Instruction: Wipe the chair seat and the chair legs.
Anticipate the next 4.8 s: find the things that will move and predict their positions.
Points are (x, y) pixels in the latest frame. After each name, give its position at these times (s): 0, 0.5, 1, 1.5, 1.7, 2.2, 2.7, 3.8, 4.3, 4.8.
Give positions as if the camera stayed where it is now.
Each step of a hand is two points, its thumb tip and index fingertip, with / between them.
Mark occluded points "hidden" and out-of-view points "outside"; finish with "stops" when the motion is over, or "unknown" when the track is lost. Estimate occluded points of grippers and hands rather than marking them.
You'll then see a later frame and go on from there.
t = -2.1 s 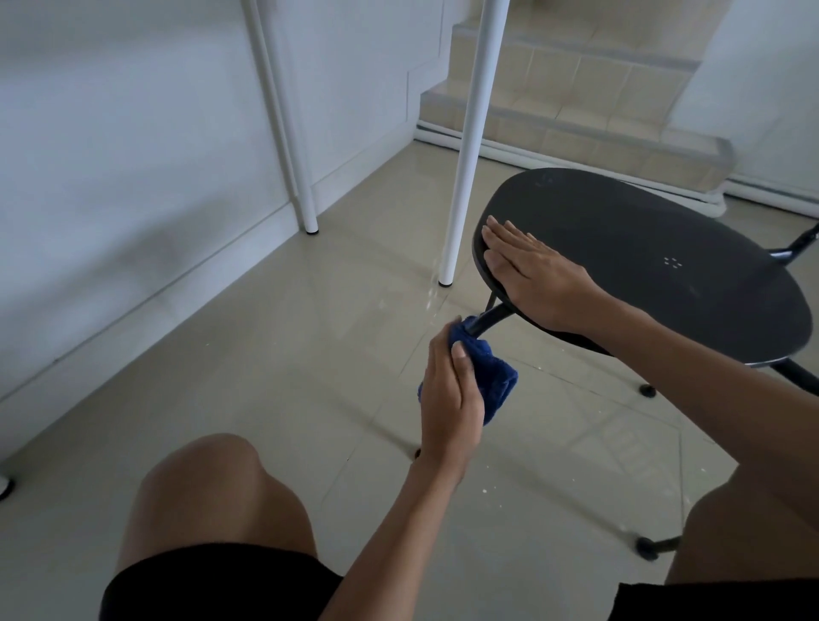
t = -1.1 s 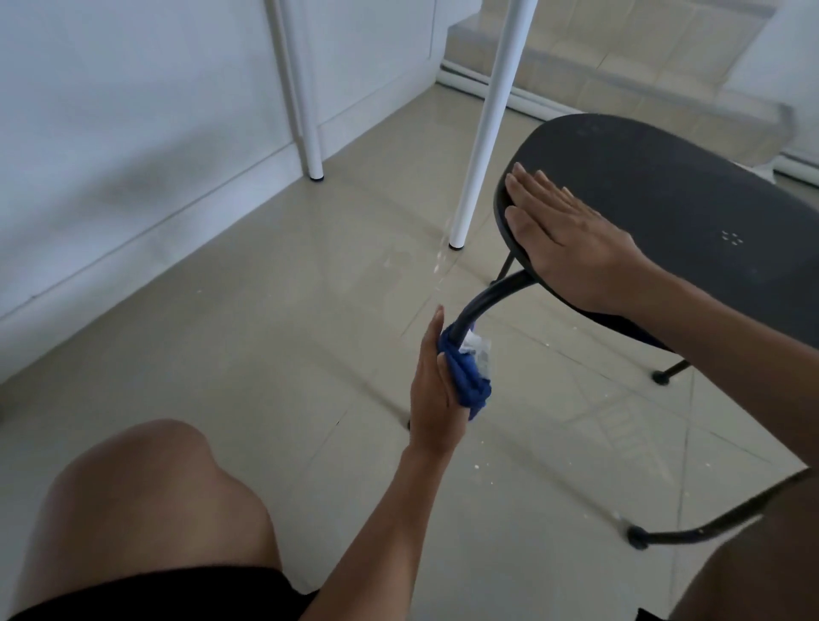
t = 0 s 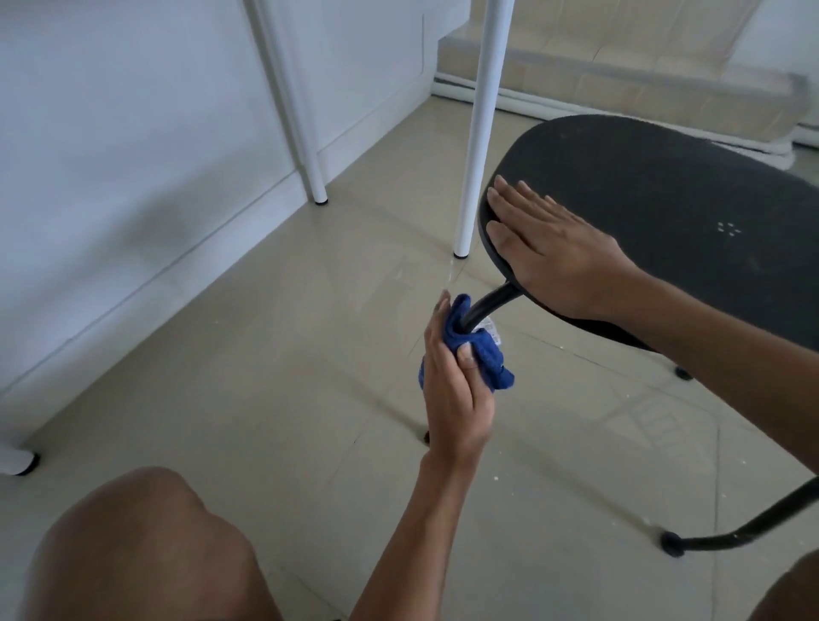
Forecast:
blue cleaning cloth: (475, 350) (501, 323) (588, 197) (606, 247) (613, 263) (591, 257) (740, 283) outside outside (788, 459)
left hand: (455, 342)/(448, 306) (476, 287)/(456, 226) (658, 138)/(638, 95) (707, 213)/(689, 169) (721, 167)/(681, 138) (551, 159)/(552, 154) (683, 204)/(676, 184) (779, 251)/(760, 211) outside/(812, 213) outside/(809, 214)
right hand: (493, 223)/(492, 184) (548, 221)/(539, 182) (670, 239)/(669, 203) (750, 243)/(750, 205) (751, 237)/(752, 202) (578, 237)/(592, 189) (777, 269)/(778, 248) outside outside (809, 469)/outside

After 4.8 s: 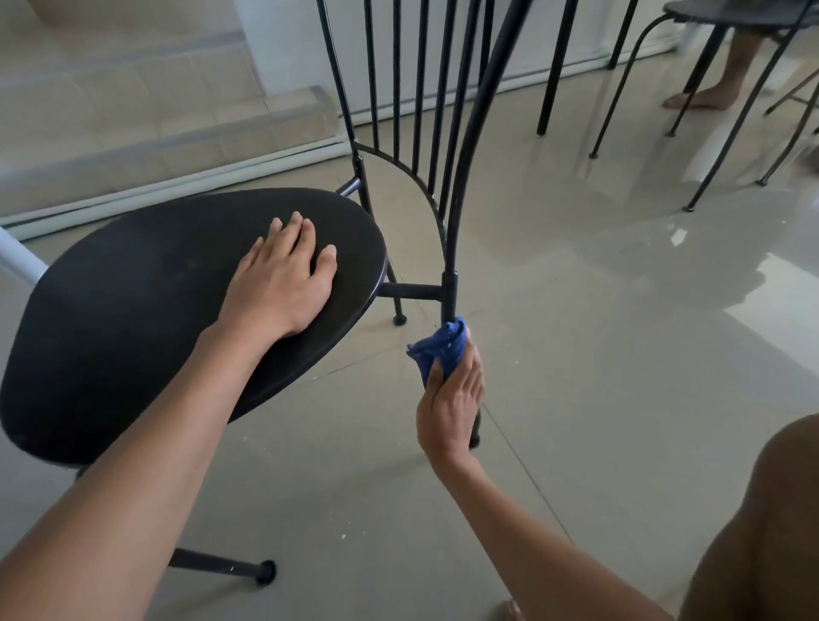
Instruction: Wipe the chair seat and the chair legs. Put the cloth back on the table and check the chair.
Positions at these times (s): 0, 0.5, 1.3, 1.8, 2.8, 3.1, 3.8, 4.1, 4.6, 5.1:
blue cleaning cloth: (440, 353) (430, 324) (451, 374) (432, 284) (440, 292) (429, 240) (163, 177) outside hidden hidden
left hand: (327, 246)/(306, 216) (328, 246)/(306, 218) (330, 246)/(310, 218) (330, 245)/(309, 216) (331, 245)/(310, 214) (329, 244)/(320, 215) (91, 119)/(130, 123) outside unknown
right hand: (441, 357)/(463, 331) (438, 331)/(461, 298) (457, 383)/(470, 354) (443, 286)/(469, 248) (439, 300)/(477, 260) (407, 255)/(470, 206) (128, 202)/(129, 84) outside unknown

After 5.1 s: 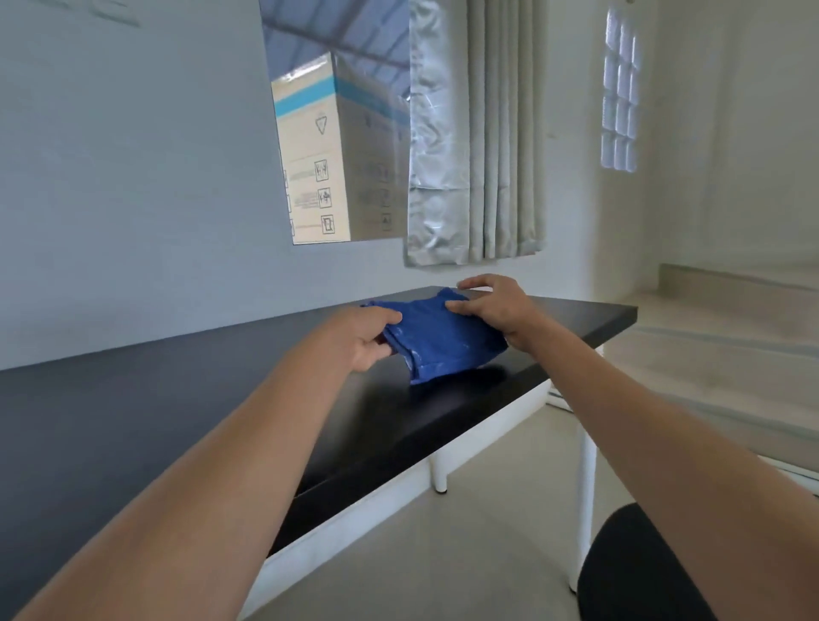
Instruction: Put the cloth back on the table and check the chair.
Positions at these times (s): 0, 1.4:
left hand: (400, 326)/(398, 319) (728, 504)/(697, 453)
right hand: (444, 307)/(457, 291) (796, 509)/outside

